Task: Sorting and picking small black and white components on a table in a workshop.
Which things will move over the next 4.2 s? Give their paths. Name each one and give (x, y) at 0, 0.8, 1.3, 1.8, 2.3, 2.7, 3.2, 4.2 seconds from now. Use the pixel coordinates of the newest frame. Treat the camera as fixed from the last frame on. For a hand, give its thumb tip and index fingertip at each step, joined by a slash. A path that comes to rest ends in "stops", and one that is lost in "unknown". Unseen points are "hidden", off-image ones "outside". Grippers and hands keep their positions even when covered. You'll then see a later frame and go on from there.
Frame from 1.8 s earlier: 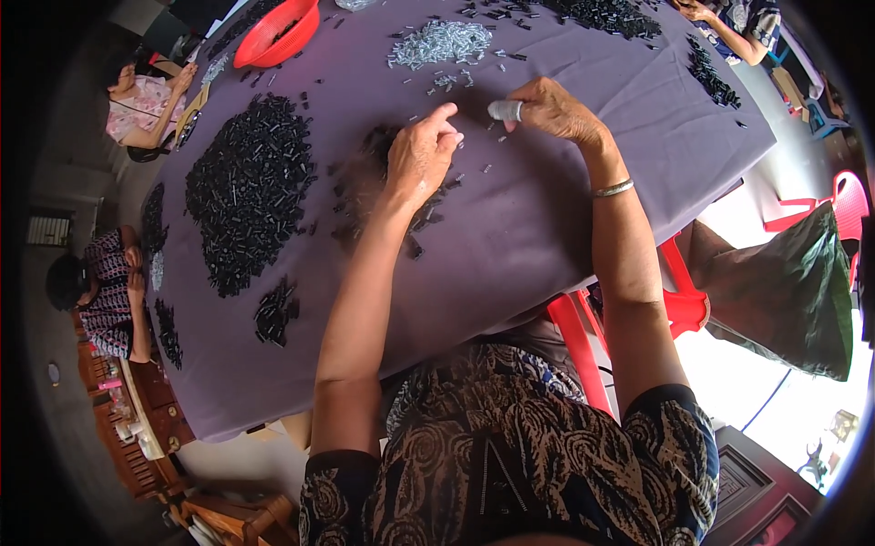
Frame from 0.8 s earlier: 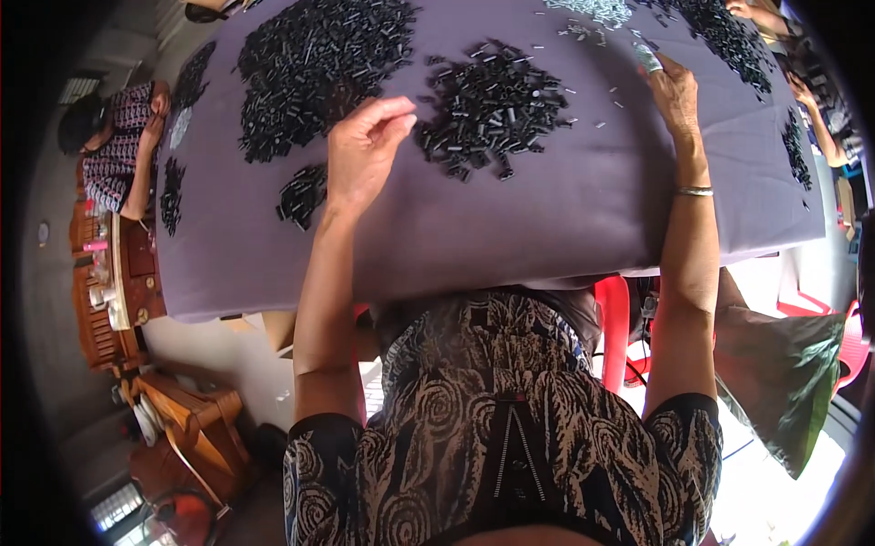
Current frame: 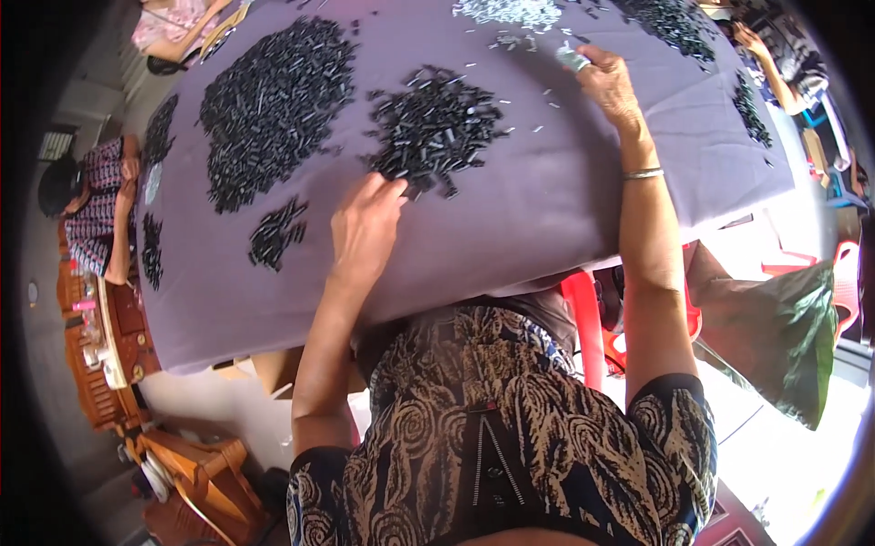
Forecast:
small black plastic tube: hidden (459, 175) (436, 173) (430, 171) (398, 176) (404, 181) (413, 183) (407, 193)
left hand: (401, 200)/(402, 186) (467, 186)/(464, 167) (457, 182)/(451, 164) (449, 177)/(443, 164) (429, 175)/(422, 163) (444, 180)/(440, 161) (457, 183)/(450, 165) (458, 184)/(461, 175)
right hand: (568, 60)/(564, 61) (522, 124)/(526, 120) (456, 160)/(449, 156) (466, 134)/(456, 134) (491, 162)/(492, 152) (488, 163)/(488, 154) (464, 158)/(459, 151) (462, 163)/(453, 162)

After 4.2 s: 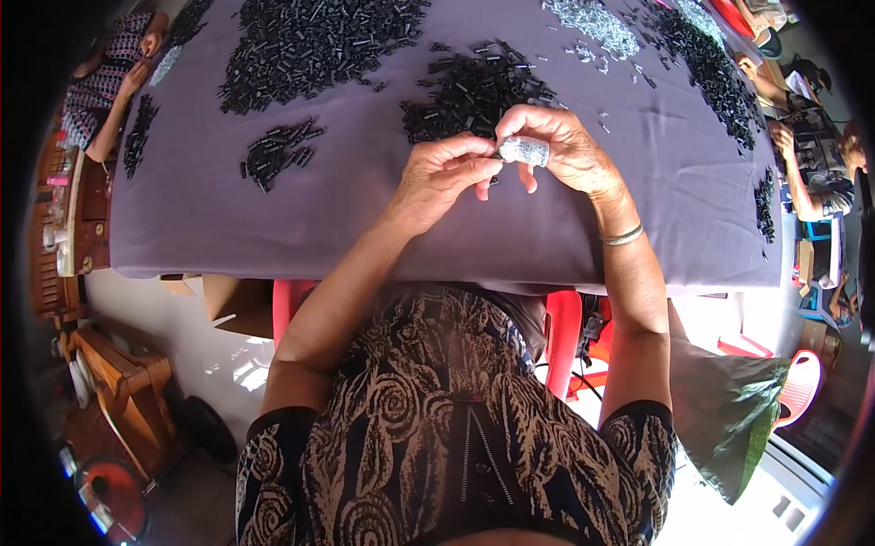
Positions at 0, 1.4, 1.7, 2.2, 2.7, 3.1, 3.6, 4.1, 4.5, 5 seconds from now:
small black plastic tube: (496, 154) hidden hidden hidden hidden (262, 221) stops
small black plastic tube: (487, 181) (487, 181) (487, 181) (487, 181) (487, 181) (487, 181) (491, 176) (510, 176) (519, 117) (518, 125)
left hand: (494, 165)/(499, 157) (560, 125)/(566, 107) (557, 113)/(562, 115) (559, 119)/(558, 114) (339, 154)/(332, 139) (402, 160)/(401, 143) (485, 183)/(488, 171) (504, 182)/(503, 170) (515, 133)/(521, 114) (518, 137)/(519, 117)
right hand: (513, 147)/(500, 142) (556, 101)/(538, 143) (565, 98)/(547, 140) (570, 97)/(529, 129) (556, 102)/(553, 134) (565, 90)/(563, 121) (600, 83)/(585, 113) (611, 124)/(617, 121) (578, 122)/(577, 116) (534, 117)/(529, 114)

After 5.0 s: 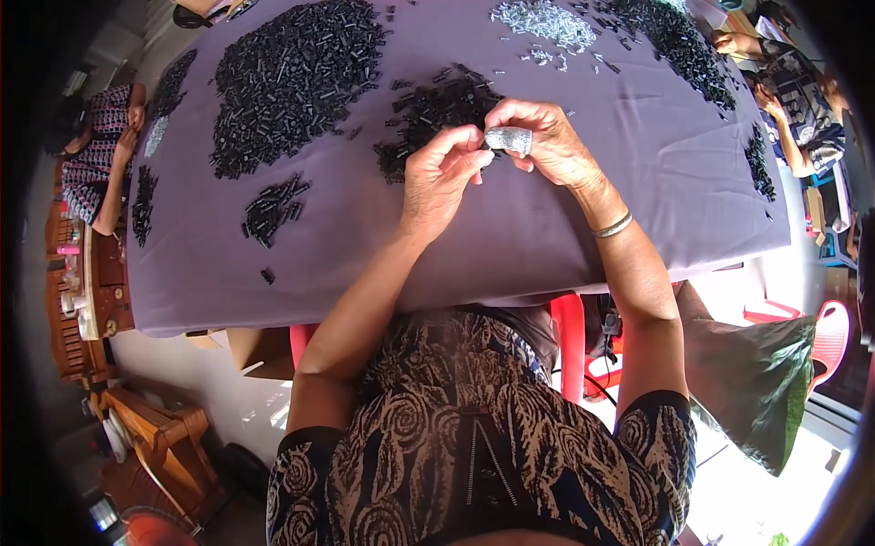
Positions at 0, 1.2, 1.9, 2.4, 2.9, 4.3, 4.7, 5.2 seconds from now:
small black plastic tube: (484, 146) (449, 133) (453, 134) (456, 135) (465, 141) (477, 150) stops
left hand: (486, 157)/(484, 137) (449, 141)/(448, 126) (453, 144)/(453, 128) (455, 144)/(454, 128) (468, 152)/(467, 136) (478, 161)/(479, 146) (481, 164)/(482, 147) (478, 157)/(478, 147)
right hand: (496, 134)/(492, 132) (540, 122)/(533, 117) (535, 139)/(533, 135) (524, 151)/(524, 142) (527, 138)/(525, 130) (500, 133)/(490, 129) (504, 136)/(491, 130) (490, 138)/(480, 129)

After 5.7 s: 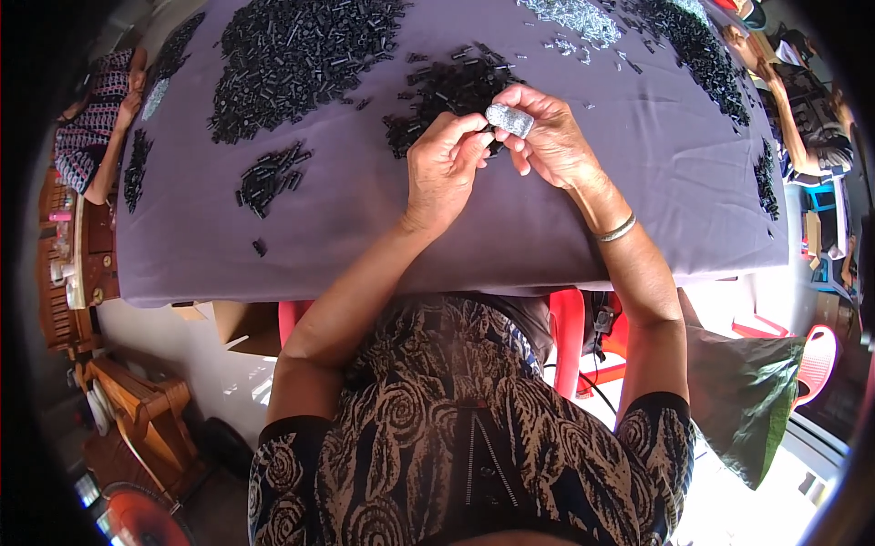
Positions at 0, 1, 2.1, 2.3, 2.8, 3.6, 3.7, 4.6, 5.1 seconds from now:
small black plastic tube: (489, 128) (492, 121) (490, 131) hidden hidden hidden hidden hidden (452, 107)
left hand: (486, 137)/(487, 125) (488, 133)/(490, 117) (485, 126)/(494, 150) (488, 131)/(496, 149) (495, 129)/(498, 126) (507, 132)/(511, 114) (501, 130)/(511, 110) (493, 124)/(510, 117) (446, 125)/(446, 103)
right hand: (501, 114)/(494, 113) (515, 97)/(505, 109) (498, 120)/(499, 127) (498, 122)/(501, 125) (497, 111)/(496, 112) (516, 104)/(531, 144) (514, 107)/(531, 146) (509, 115)/(517, 155) (547, 85)/(546, 116)

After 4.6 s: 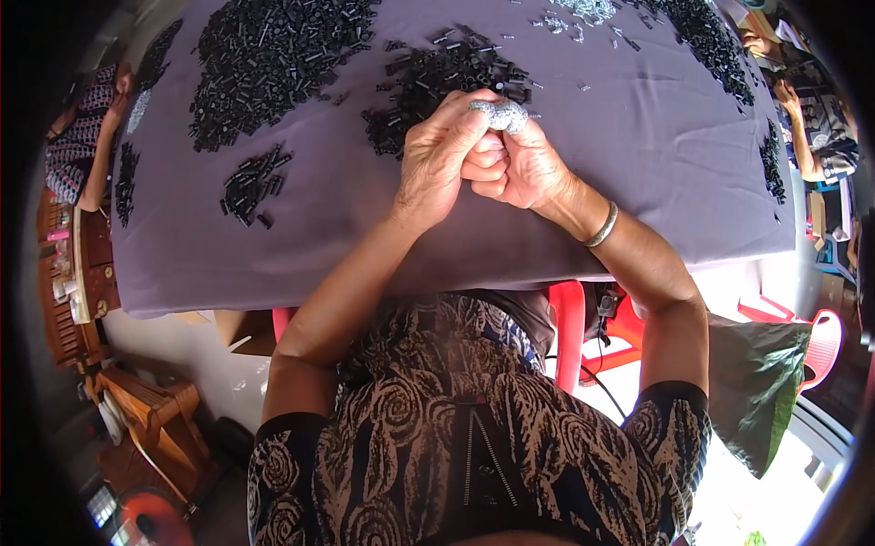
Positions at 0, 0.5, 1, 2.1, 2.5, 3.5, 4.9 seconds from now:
left hand: (478, 112)/(496, 104) (425, 118)/(424, 94) (294, 185)/(289, 168) (453, 121)/(459, 104) (476, 132)/(478, 105) (466, 132)/(468, 110) (469, 118)/(473, 102)
right hand: (495, 103)/(506, 144) (535, 67)/(536, 100) (487, 174)/(504, 160) (514, 134)/(499, 124) (503, 132)/(502, 121) (502, 113)/(496, 109) (490, 90)/(476, 84)

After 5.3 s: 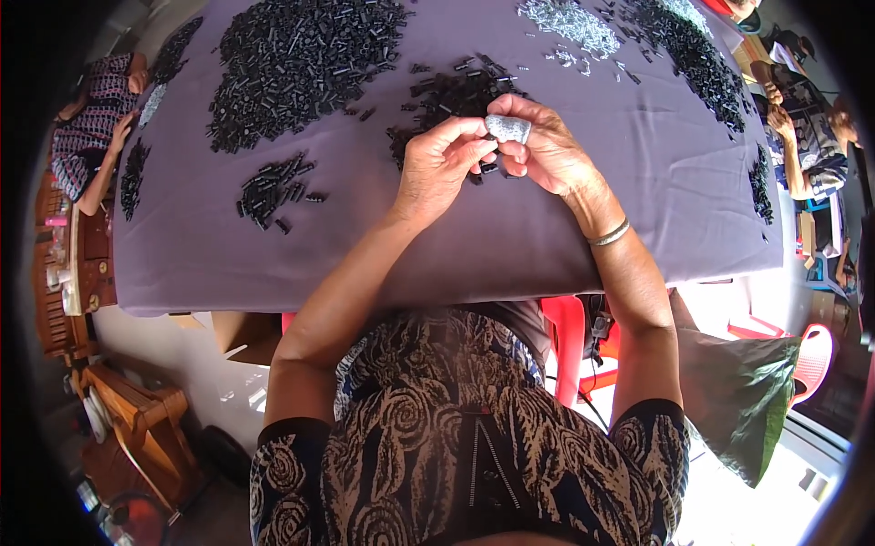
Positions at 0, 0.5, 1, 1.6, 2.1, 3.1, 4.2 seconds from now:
small black plastic tube: (491, 138) (466, 119) (479, 129) (493, 139) (493, 139) (487, 125) hidden
left hand: (488, 142)/(491, 132) (466, 128)/(468, 113) (477, 138)/(478, 124) (489, 150)/(493, 134) (491, 152)/(493, 137) (482, 136)/(486, 123) (484, 136)/(487, 126)
right hand: (502, 118)/(493, 118) (524, 160)/(525, 152) (516, 179)/(518, 172) (513, 134)/(510, 126) (511, 133)/(503, 133) (508, 120)/(493, 121) (505, 131)/(497, 121)

